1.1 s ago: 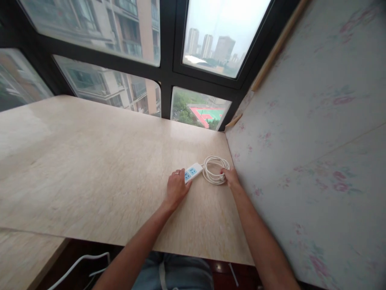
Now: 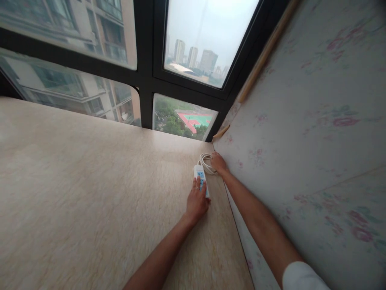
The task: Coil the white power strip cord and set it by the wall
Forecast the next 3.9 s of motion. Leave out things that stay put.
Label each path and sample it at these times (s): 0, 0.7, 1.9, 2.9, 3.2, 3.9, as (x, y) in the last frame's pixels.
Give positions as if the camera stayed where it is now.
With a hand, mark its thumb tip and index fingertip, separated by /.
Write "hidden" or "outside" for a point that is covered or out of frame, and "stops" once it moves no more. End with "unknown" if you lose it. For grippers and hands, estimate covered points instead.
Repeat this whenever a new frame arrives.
left hand: (207, 200)/(206, 181) (181, 195)/(183, 184) (133, 221)/(139, 216) stops
right hand: (212, 160)/(208, 158) (192, 208)/(188, 205) (181, 223)/(176, 222) stops

